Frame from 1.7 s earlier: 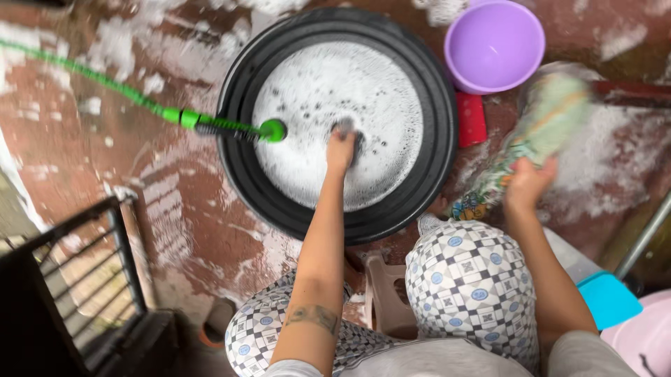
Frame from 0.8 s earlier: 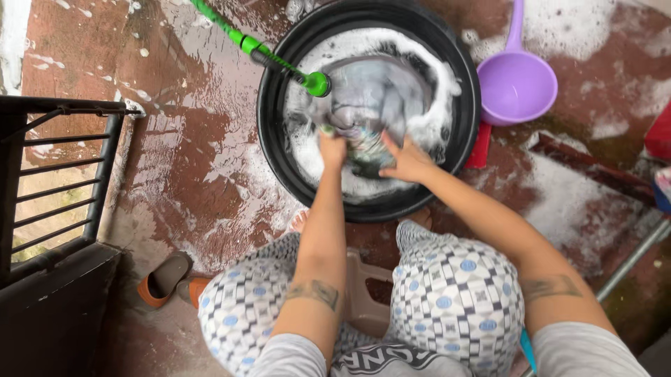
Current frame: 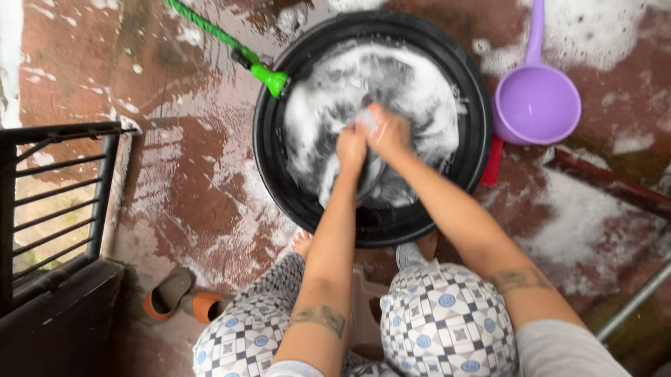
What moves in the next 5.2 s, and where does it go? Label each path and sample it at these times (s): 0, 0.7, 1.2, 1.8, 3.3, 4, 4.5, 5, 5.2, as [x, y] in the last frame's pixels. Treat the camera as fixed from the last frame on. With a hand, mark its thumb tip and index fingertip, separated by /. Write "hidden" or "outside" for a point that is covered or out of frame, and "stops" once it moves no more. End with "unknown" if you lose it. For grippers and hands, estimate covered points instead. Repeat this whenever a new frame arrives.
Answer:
small grey stone-patterned mat: [365, 141] [364, 121] [379, 145] [361, 127] [372, 129] [359, 116] [358, 149] [377, 156] [348, 101]
left hand: [361, 120]/[357, 120] [332, 121]/[349, 108] [359, 123]/[329, 107] [344, 119]/[357, 113] [366, 115]/[346, 118] [348, 120]/[359, 116] [354, 140]/[315, 127] [337, 110]/[327, 102] [332, 112]/[342, 101]
right hand: [362, 116]/[373, 106] [331, 169]/[331, 149] [398, 148]/[409, 147] [336, 150]/[344, 122] [384, 93]/[391, 96] [337, 148]/[339, 131] [362, 129]/[367, 96] [379, 105]/[393, 76] [335, 147]/[342, 103]

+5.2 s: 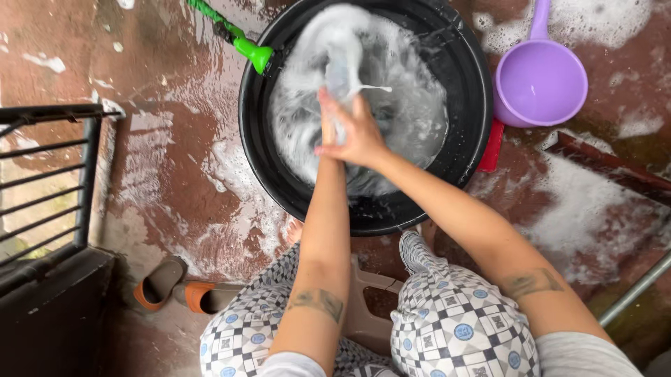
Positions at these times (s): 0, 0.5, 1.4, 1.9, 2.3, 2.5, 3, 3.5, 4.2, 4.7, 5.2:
small grey stone-patterned mat: [342, 89] [363, 135] [367, 122] [386, 154] [354, 127] [364, 128] [391, 134] [344, 110] [345, 112] [358, 118] [355, 115]
left hand: [326, 100]/[337, 88] [348, 120]/[330, 109] [360, 98]/[355, 91] [365, 137]/[345, 111] [330, 120]/[332, 108] [356, 119]/[337, 104] [357, 125]/[347, 109] [336, 104]/[352, 100] [329, 130]/[329, 124] [332, 116]/[314, 112] [350, 143]/[341, 141]
right hand: [329, 141]/[334, 92] [360, 98]/[378, 68] [359, 102]/[363, 97] [392, 90]/[412, 69] [309, 145]/[315, 122] [360, 87]/[366, 89] [400, 106]/[423, 93] [324, 128]/[330, 109] [338, 161]/[364, 118] [399, 86]/[412, 70] [354, 153]/[380, 142]

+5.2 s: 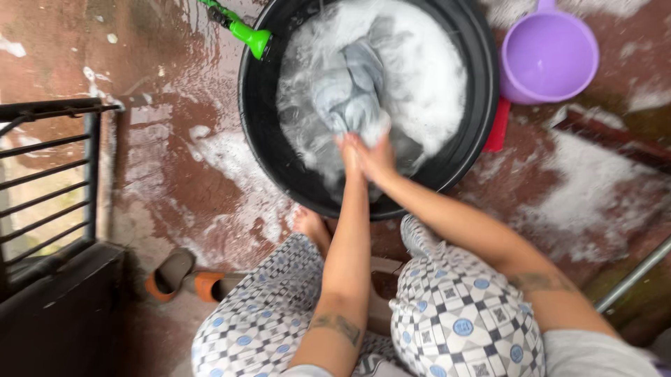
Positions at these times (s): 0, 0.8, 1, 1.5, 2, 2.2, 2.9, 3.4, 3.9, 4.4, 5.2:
small grey stone-patterned mat: [352, 94] [366, 149] [358, 101] [361, 111] outside hidden hidden hidden hidden hidden hidden
left hand: [348, 125]/[339, 123] [360, 138]/[342, 127] [360, 156]/[348, 142] [317, 135]/[312, 130] [217, 337]/[354, 242] unknown
right hand: [353, 136]/[381, 122] [354, 121]/[356, 97] [359, 130]/[363, 93] [375, 117]/[387, 101] outside unknown

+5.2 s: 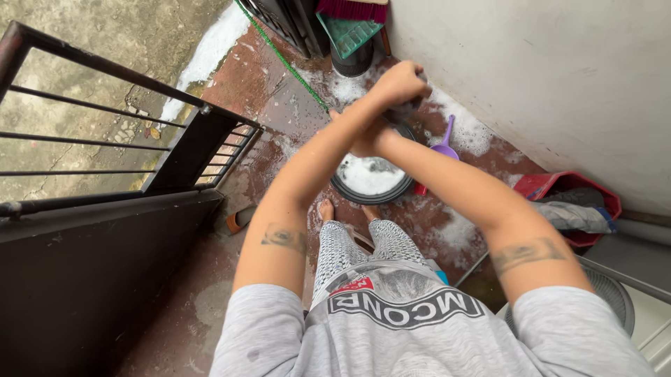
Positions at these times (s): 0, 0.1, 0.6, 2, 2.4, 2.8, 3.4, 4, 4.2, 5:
small grey stone-patterned mat: [398, 107] [395, 99] [395, 108] [376, 136] [358, 135] [323, 133] [264, 321] outside outside outside
left hand: [427, 88]/[420, 82] [429, 62]/[421, 75] [346, 75]/[370, 63] [402, 103]/[397, 95] [399, 111]/[398, 107] [304, 93]/[303, 102] [257, 309]/[250, 309] outside outside outside
right hand: [342, 139]/[336, 123] [353, 148]/[344, 137] [482, 67]/[445, 59] [325, 160]/[329, 155] [330, 157]/[333, 152] [352, 159]/[342, 163] [261, 276]/[236, 260] [139, 369]/[153, 368] outside/[183, 376] outside

